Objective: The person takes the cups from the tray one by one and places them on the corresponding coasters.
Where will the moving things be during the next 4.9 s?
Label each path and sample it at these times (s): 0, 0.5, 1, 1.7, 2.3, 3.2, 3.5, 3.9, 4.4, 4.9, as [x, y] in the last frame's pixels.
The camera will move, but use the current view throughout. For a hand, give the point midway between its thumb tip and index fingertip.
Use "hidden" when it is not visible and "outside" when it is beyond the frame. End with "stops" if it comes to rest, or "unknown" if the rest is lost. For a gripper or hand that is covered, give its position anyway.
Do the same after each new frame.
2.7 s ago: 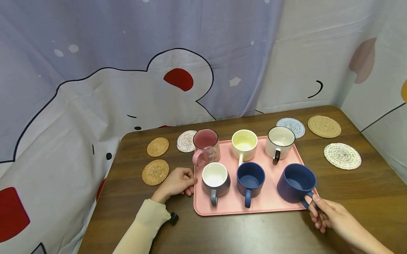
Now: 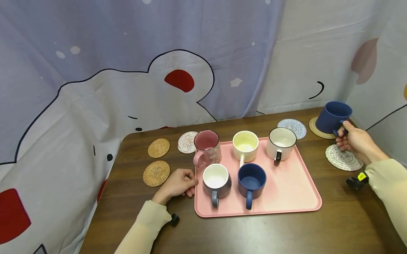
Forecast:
white mug with black rim and handle: [281, 144] [281, 144] [281, 144] [281, 144] [281, 144] [279, 144] [280, 145] [284, 144] [306, 138] [331, 139]
right hand: [334, 129] [339, 130] [299, 147] [273, 157] [269, 154] [275, 157] [279, 157] [288, 156] [314, 152] [338, 150]

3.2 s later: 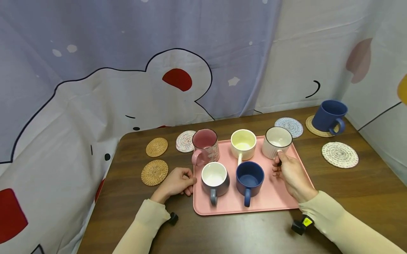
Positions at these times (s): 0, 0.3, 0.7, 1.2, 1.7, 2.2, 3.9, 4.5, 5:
white mug with black rim and handle: [277, 143] [277, 143] [282, 143] [303, 137] [328, 137] [341, 140] [351, 146] stops
right hand: [273, 155] [276, 156] [285, 155] [310, 150] [334, 148] [349, 150] unknown

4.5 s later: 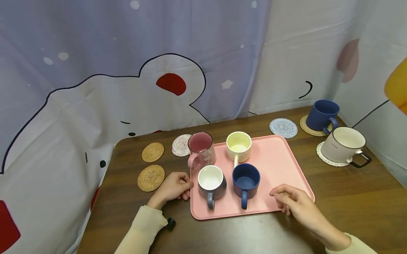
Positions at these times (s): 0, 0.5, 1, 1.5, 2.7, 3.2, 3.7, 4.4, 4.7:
small blue mug: [246, 181] [246, 181] [248, 183] [253, 184] [265, 167] [275, 144] [284, 124] [287, 118] [287, 119]
right hand: [269, 193] [237, 205] [246, 205] [257, 201] [278, 175] [287, 151] [292, 130] [291, 122] [291, 123]

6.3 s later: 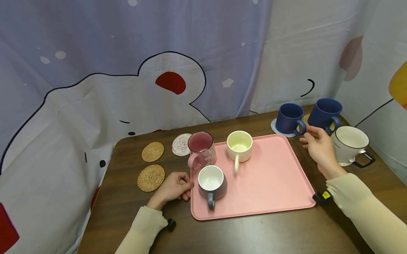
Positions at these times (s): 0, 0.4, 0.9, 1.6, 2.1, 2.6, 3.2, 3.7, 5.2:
left hand: [191, 184] [191, 184] [191, 184] [191, 184] [191, 184] [190, 183] [191, 162] [196, 159] [188, 158]
right hand: [302, 129] [302, 137] [296, 155] [294, 165] stops

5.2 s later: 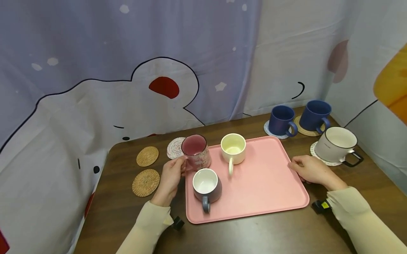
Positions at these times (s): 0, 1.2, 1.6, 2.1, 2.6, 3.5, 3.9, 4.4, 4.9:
pink patterned mug: [196, 152] [140, 142] [138, 145] stops
left hand: [183, 161] [131, 149] [129, 151] [130, 151] [130, 154] [133, 155] [172, 176] [195, 200] [206, 204]

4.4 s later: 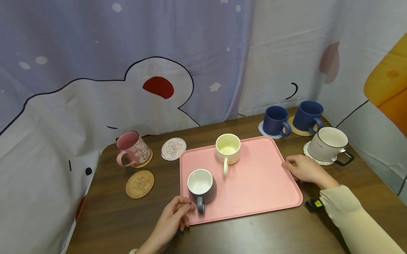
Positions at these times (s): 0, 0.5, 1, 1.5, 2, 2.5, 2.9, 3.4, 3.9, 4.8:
gray mug with white interior: [202, 186] [202, 186] [202, 187] [199, 185] [197, 182] [194, 179] [187, 167] [176, 151] [172, 143] [170, 142]
left hand: [190, 201] [201, 205] [202, 203] [196, 200] [186, 195] [180, 189] [172, 179] [164, 164] [162, 153] [162, 151]

